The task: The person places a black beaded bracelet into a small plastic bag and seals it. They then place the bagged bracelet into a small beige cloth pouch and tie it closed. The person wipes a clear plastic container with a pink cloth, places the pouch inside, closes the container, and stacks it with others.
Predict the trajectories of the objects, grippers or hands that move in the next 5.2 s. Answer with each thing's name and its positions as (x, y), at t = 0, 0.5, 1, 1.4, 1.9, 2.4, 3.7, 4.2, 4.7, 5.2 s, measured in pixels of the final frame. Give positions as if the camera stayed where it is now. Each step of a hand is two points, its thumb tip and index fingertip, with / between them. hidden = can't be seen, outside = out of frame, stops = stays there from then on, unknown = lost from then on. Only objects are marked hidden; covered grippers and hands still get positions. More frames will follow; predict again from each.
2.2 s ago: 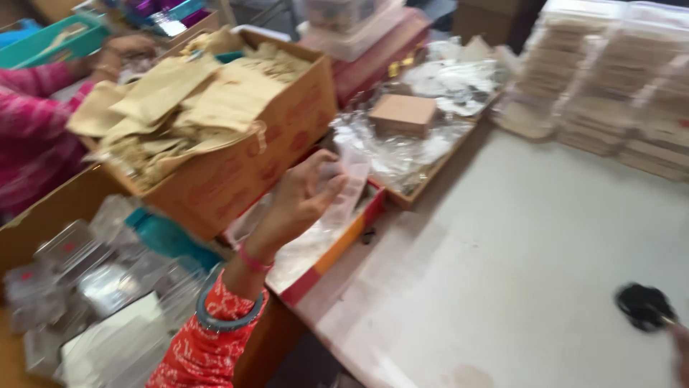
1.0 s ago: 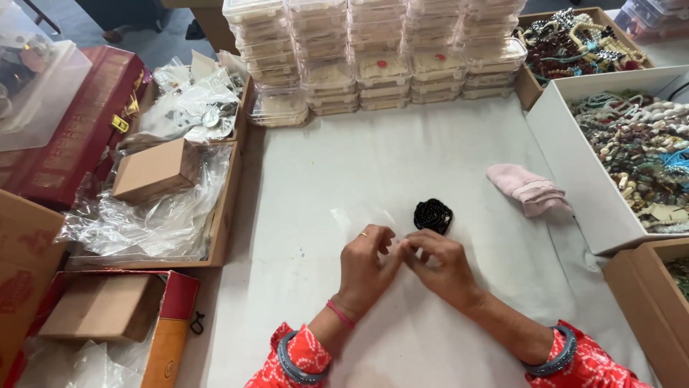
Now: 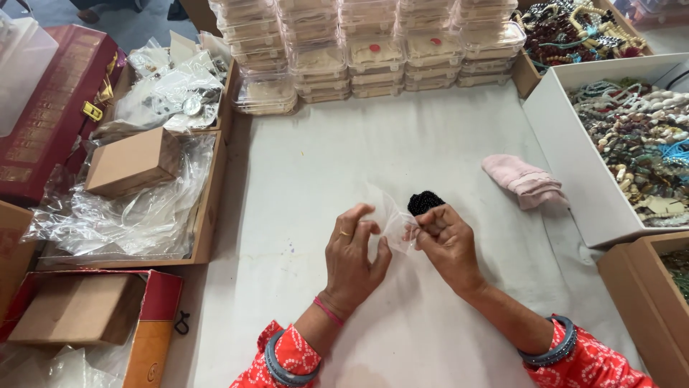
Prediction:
black beaded bracelet: (426, 206) (426, 206) (426, 206) (426, 206) (420, 217) (426, 224) (414, 245) (409, 239) (406, 239) (395, 243)
small clear plastic bag: (389, 220) (390, 238) (394, 240) (382, 234) (380, 237) (379, 237) (374, 247) (368, 245) (354, 239) (352, 240)
left hand: (381, 239)/(376, 229) (418, 269)/(391, 202) (419, 273)/(382, 198) (408, 262)/(372, 193) (406, 264)/(379, 194) (408, 267)/(379, 194) (409, 286)/(388, 205) (412, 272)/(384, 209) (391, 249)/(376, 243) (382, 240)/(375, 244)
right hand: (418, 229)/(420, 225) (410, 243)/(408, 231) (413, 244)/(399, 237) (438, 204)/(435, 187) (421, 224)/(419, 190) (424, 232)/(424, 208) (409, 256)/(406, 238) (406, 245)/(402, 218) (406, 252)/(398, 222) (402, 253)/(396, 237)

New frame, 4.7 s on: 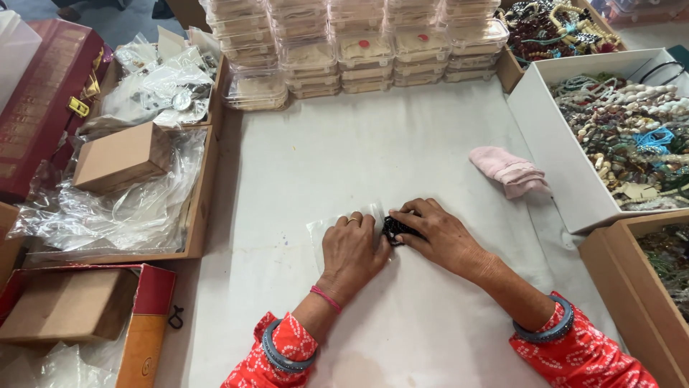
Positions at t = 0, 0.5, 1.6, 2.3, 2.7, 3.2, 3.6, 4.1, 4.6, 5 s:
black beaded bracelet: (398, 228) (389, 232) (388, 237) (384, 234) (378, 237) (372, 226) (367, 227) (368, 233) (361, 228) (363, 226)
small clear plastic bag: (348, 230) (346, 230) (339, 229) (338, 219) (337, 217) (335, 213) (333, 214) (327, 210) stops
left hand: (384, 238)/(369, 233) (376, 230)/(368, 234) (372, 228)/(363, 228) (369, 223)/(364, 225) (370, 225)/(367, 226) (371, 227)/(368, 227) (357, 215)/(353, 217) (361, 222)/(356, 224) (364, 231)/(356, 217) (365, 234)/(358, 218)
right hand: (399, 241)/(391, 212) (395, 242)/(389, 226) (389, 251)/(387, 228) (394, 244)/(393, 219) (385, 247)/(379, 230) (377, 230)/(381, 220) (388, 211)/(388, 201) (376, 250)/(366, 210) (377, 231)/(369, 200) (366, 210)/(363, 188)

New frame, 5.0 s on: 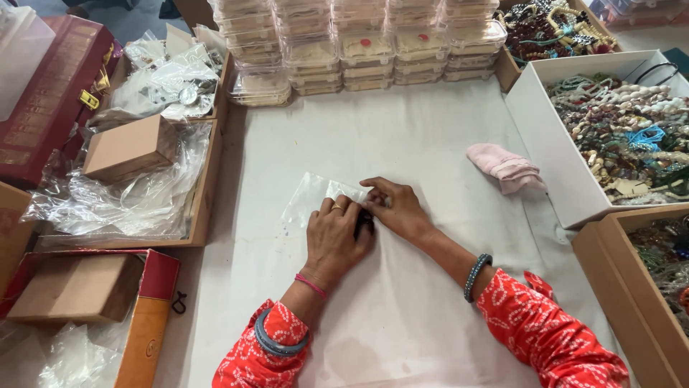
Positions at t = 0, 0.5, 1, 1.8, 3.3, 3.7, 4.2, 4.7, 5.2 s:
black beaded bracelet: (363, 219) (358, 218) (357, 218) (362, 214) (363, 211) (361, 213) (361, 205) (351, 198) (342, 197)
small clear plastic bag: (325, 202) (325, 203) (329, 198) (336, 195) (343, 187) (344, 191) (342, 186) (332, 189) (327, 189)
left hand: (365, 227)/(358, 211) (360, 219)/(352, 213) (354, 220)/(350, 210) (360, 238)/(367, 207) (359, 218)/(352, 216) (357, 229)/(353, 215) (356, 223)/(349, 219) stops
right hand: (366, 205)/(364, 183) (370, 202)/(364, 180) (368, 205)/(367, 191) (377, 207)/(377, 195) (386, 205)/(387, 200) (378, 230)/(374, 221) (370, 229)/(365, 216) (368, 208)/(365, 200) (366, 218)/(360, 197)

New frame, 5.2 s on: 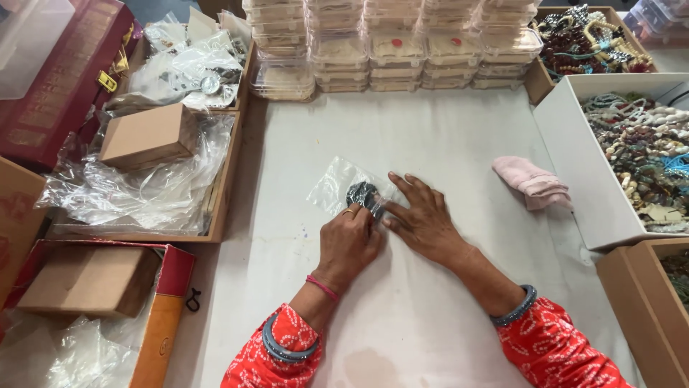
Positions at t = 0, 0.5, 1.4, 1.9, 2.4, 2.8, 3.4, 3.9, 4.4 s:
black beaded bracelet: (364, 199) (366, 199) (418, 197) (410, 241) (413, 232) (416, 233) (429, 228) (421, 212) (421, 212)
small clear plastic bag: (349, 191) (350, 188) (420, 184) (419, 216) (413, 206) (420, 207) (445, 214) (436, 206) (436, 206)
left hand: (376, 229)/(368, 226) (375, 227)/(368, 224) (372, 201)/(353, 175) (396, 216)/(417, 215) (389, 212)/(410, 208) (403, 225)/(414, 210) (389, 216)/(385, 194) (406, 230)/(396, 195) (417, 222)/(417, 187)
right hand: (386, 222)/(380, 200) (393, 224)/(386, 209) (432, 160)/(428, 156) (449, 167)/(427, 170) (437, 207)/(431, 214) (448, 209)/(440, 220) (448, 232)/(449, 207) (493, 199)/(516, 174) (481, 222)/(489, 202)

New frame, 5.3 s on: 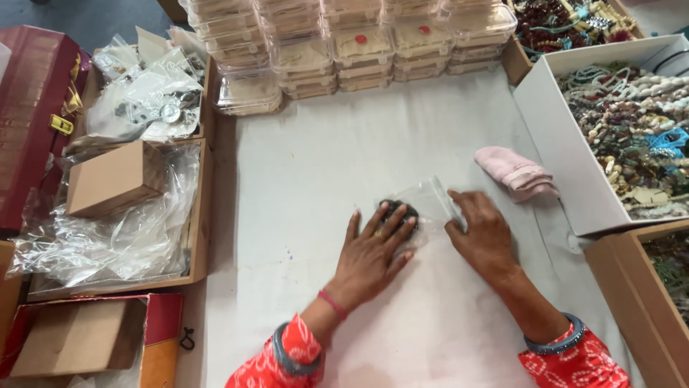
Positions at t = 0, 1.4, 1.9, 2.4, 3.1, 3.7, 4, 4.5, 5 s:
black beaded bracelet: (398, 219) (398, 219) (398, 219) (398, 219) (398, 219) (398, 219) (396, 226) (397, 227) (412, 236)
beige drawstring cloth pouch: hidden outside outside outside outside (292, 226) stops
left hand: (409, 254)/(411, 218) (174, 315)/(133, 279) outside outside outside (343, 267)/(346, 248) (410, 201)/(411, 178) (403, 200)/(402, 199) (403, 209)/(407, 199)

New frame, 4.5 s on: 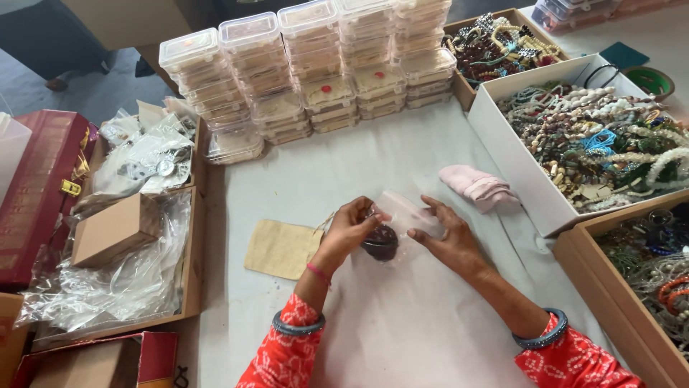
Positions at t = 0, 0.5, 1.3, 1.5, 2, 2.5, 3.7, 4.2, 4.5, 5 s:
black beaded bracelet: (380, 242) (395, 249) (398, 248) (397, 245) (401, 235) (386, 210) (412, 221) (409, 217) (413, 216) (417, 219)
small clear plastic bag: (397, 227) (397, 232) (398, 242) (396, 240) (400, 231) (389, 210) (416, 221) (414, 214) (418, 213) (426, 220)
beige drawstring cloth pouch: (283, 249) (283, 249) (283, 249) (283, 249) (283, 249) (283, 249) (272, 248) (275, 246) (281, 244) (336, 246)
left hand: (380, 215)/(380, 214) (381, 223)/(384, 214) (383, 235)/(384, 216) (382, 235)/(382, 205) (390, 235)/(381, 205) (377, 226)/(374, 209) (316, 239)/(298, 239) (319, 252)/(300, 250) (315, 236)/(303, 248) (357, 243)/(350, 246)
right hand: (410, 233)/(428, 196) (416, 225)/(415, 222) (436, 222)/(417, 215) (410, 234)/(412, 197) (410, 244)/(407, 207) (430, 210)/(423, 209) (430, 218)/(435, 188) (413, 228)/(409, 206) (413, 231)/(408, 212) (392, 273)/(364, 256)

